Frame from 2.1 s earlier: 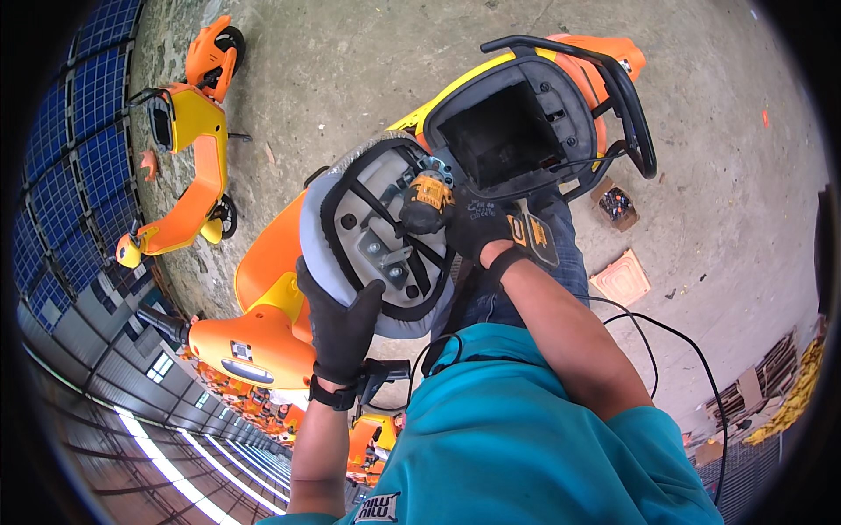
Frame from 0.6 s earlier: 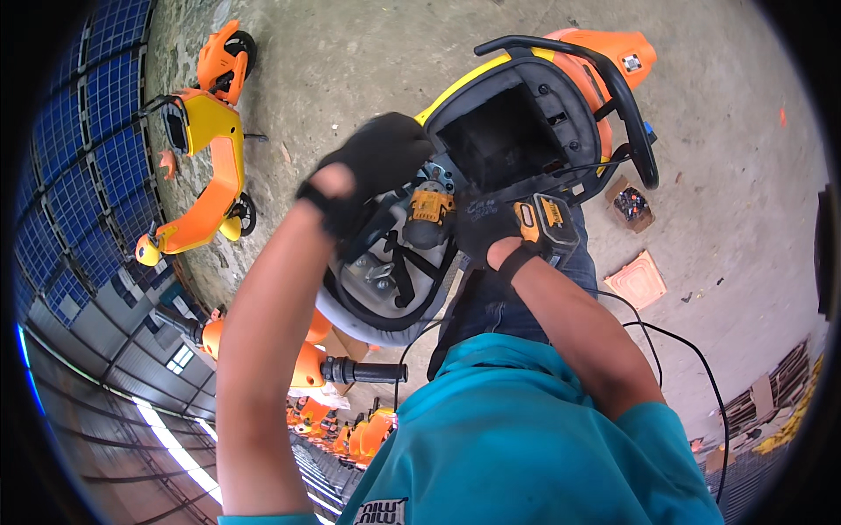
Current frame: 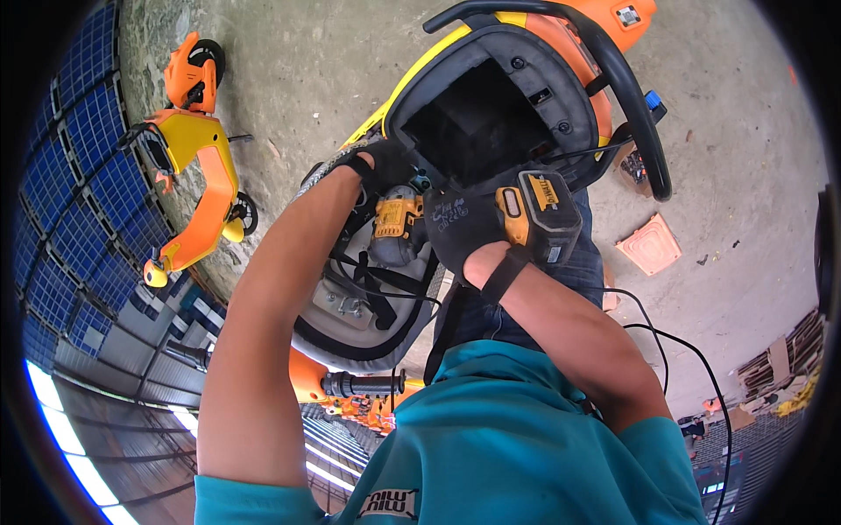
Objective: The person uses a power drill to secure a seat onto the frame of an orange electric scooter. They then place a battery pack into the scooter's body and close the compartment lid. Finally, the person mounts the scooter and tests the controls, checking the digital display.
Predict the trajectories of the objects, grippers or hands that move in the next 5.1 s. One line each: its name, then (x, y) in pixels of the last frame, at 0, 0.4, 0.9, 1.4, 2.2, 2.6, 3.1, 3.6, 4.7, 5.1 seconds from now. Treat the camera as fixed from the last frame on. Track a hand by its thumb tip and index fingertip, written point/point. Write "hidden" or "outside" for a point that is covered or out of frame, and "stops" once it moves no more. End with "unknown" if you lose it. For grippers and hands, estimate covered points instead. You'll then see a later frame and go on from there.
yellow and black cordless drill: (440, 226) (452, 246) (456, 245) (462, 234) (451, 229) (457, 227) (457, 226) (455, 225) (453, 228) (456, 239)
grey and silver scooter seat: (361, 282) (352, 275) (353, 271) (354, 268) (338, 282) (342, 283) (343, 278) (345, 274) (364, 264) (359, 269)
left hand: (410, 175)/(413, 165) (415, 192)/(407, 188) (417, 199)/(417, 194) (419, 196)/(417, 194) (283, 333)/(222, 316) (346, 318)/(280, 297) unknown
right hand: (438, 219)/(440, 211) (448, 246)/(451, 232) (455, 245)/(456, 230) (455, 235)/(453, 222) (443, 237)/(452, 208) (452, 237)/(456, 208) (456, 238)/(459, 213) (458, 241)/(458, 215) (456, 226)/(451, 207) (450, 245)/(451, 237)

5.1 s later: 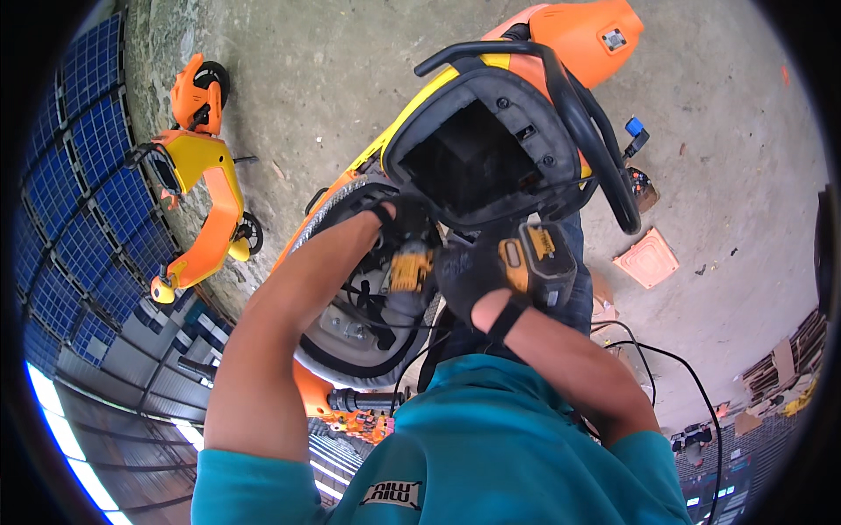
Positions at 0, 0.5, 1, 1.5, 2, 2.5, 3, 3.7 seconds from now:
yellow and black cordless drill: (449, 268) (489, 283) (560, 309) (601, 332) (595, 245) (602, 220) (606, 210) (613, 222)
grey and silver scooter seat: (361, 295) (360, 296) (359, 287) (359, 287) (359, 287) (359, 287) (360, 288) (470, 194)
left hand: (421, 235)/(418, 233) (416, 247)/(417, 250) (547, 359)/(527, 290) (608, 374)/(603, 329) (612, 277)/(593, 237) (468, 322)/(446, 310) (374, 378)/(330, 378) (560, 232)/(580, 197)
right hand: (444, 274)/(445, 266) (478, 306)/(464, 273) (553, 323)/(556, 285) (597, 407)/(606, 350) (592, 287)/(607, 260) (593, 246)/(606, 229) (603, 230)/(612, 217) (599, 247)/(607, 237)

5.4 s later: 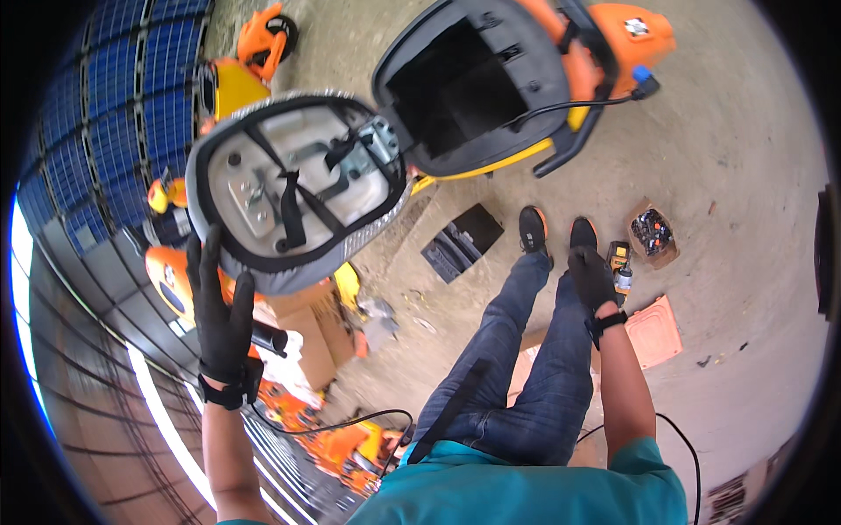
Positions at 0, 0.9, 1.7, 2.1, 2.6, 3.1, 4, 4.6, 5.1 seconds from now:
grey and silver scooter seat: (297, 188) (281, 213) (303, 174) (311, 171) (322, 176) (330, 181) (337, 185) (344, 195) (332, 190)
black battery pack: (461, 243) (475, 247) (507, 336) (321, 425) (220, 171) (240, 128) (397, 94) (458, 98) (454, 96)
left hand: (242, 278)/(217, 232) (256, 315)/(211, 296) (284, 292)/(248, 263) (296, 284)/(243, 255) (301, 293)/(258, 259) (296, 289)/(267, 263) (297, 290)/(273, 267) (308, 298)/(286, 276) (304, 296)/(279, 272)
right hand: (573, 259)/(574, 256) (443, 260)/(441, 240) (484, 346)/(496, 347) (339, 430)/(364, 431) (215, 149)/(237, 145) (269, 106)/(284, 106) (452, 112)/(457, 110) (490, 144)/(502, 124) (669, 132)/(670, 123)

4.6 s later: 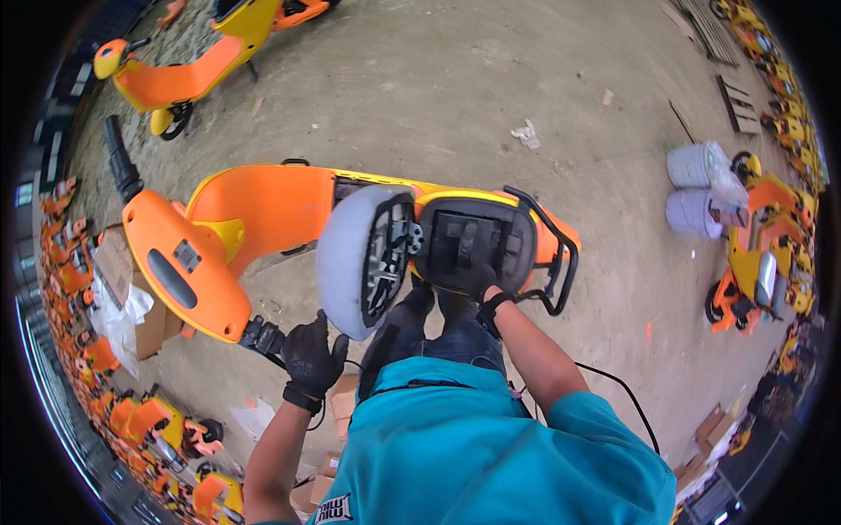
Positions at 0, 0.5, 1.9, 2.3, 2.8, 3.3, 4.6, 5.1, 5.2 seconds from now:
black power cable with blue plug: hidden hidden (524, 242) (525, 227) (504, 235) stops
right hand: (456, 271)/(464, 259) (541, 303)/(543, 295) (516, 247)/(521, 246) (521, 229)/(515, 233) (495, 240)/(500, 239) (491, 241)/(501, 242) (499, 249)/(501, 249) stops

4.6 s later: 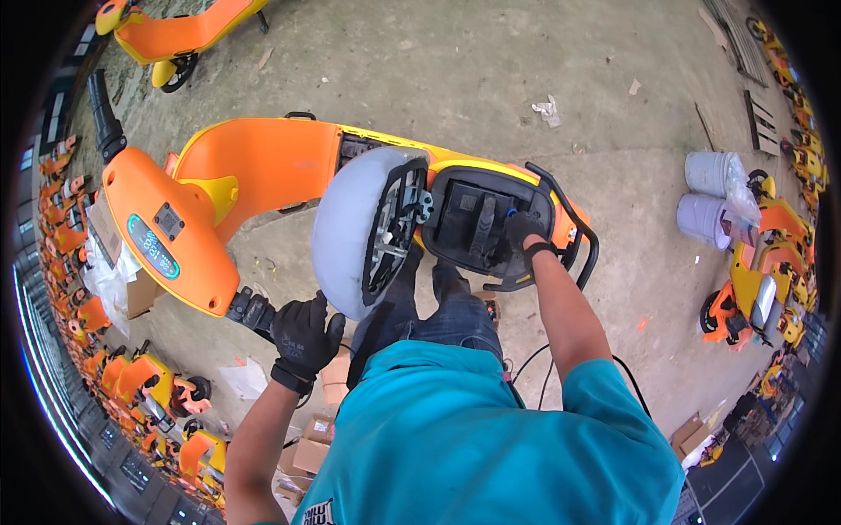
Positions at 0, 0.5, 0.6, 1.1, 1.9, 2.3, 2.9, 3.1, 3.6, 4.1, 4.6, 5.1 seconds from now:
grey and silver scooter seat: (369, 231) (369, 232) (372, 230) (370, 229) (370, 230) (367, 237) (372, 230) (415, 250) (484, 233) stops
left hand: (339, 314)/(322, 295) (339, 316)/(325, 297) (339, 313)/(325, 295) (337, 311)/(325, 295) (332, 306)/(324, 293) (333, 300)/(324, 288) (370, 286)/(312, 250) (418, 310)/(373, 257) (364, 292)/(355, 267) (271, 343)/(280, 358) (312, 301)/(298, 299) (296, 314)/(289, 319)
right hand: (509, 228)/(511, 229) (506, 223)/(509, 225) (506, 229)/(510, 227) (486, 218)/(490, 221) (467, 248)/(473, 249) (579, 242)/(575, 245) (576, 241)/(575, 241) (545, 273)/(558, 253) (526, 263)/(537, 254) (570, 283)/(575, 278) (576, 240)/(575, 234) (581, 229)/(578, 239)

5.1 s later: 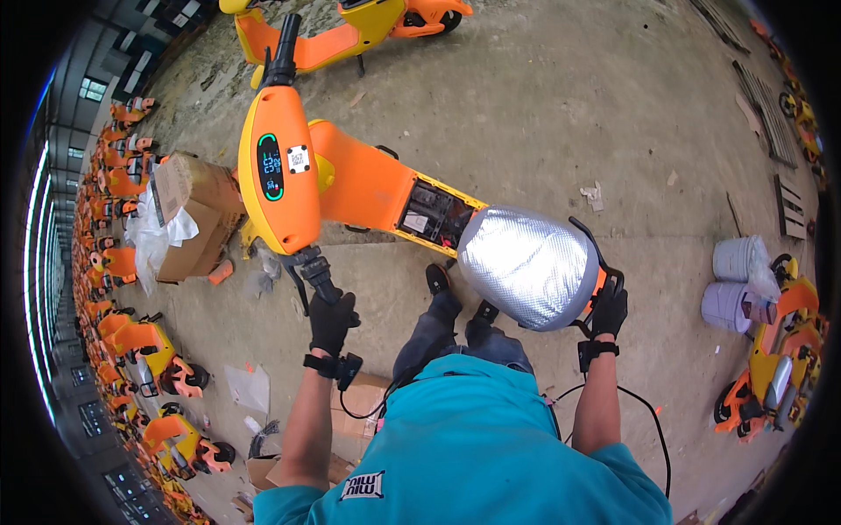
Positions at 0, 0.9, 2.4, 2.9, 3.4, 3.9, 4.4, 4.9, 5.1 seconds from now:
grey and silver scooter seat: (528, 268) (535, 263) (524, 292) (506, 345) (546, 423) (585, 476) (583, 505) (587, 502) (587, 497)
orange and yellow electric scooter: (427, 213) (431, 212) (429, 218) (432, 223) (500, 267) (574, 340) (583, 369) (587, 359) (590, 350)
left hand: (352, 295)/(343, 298) (325, 267)/(318, 266) (349, 255)/(345, 261) (334, 310)/(326, 296) (413, 402)/(400, 371) (493, 486)/(496, 448) (440, 455)/(443, 445) (422, 422)/(419, 387) (416, 433)/(406, 402)
right hand: (610, 281)/(607, 292) (617, 275)/(625, 263) (610, 314)/(614, 324) (587, 395)/(596, 398) (607, 477)/(603, 480) (617, 501)/(613, 503) (606, 520)/(599, 520) (602, 516)/(596, 520) (599, 513)/(597, 520)

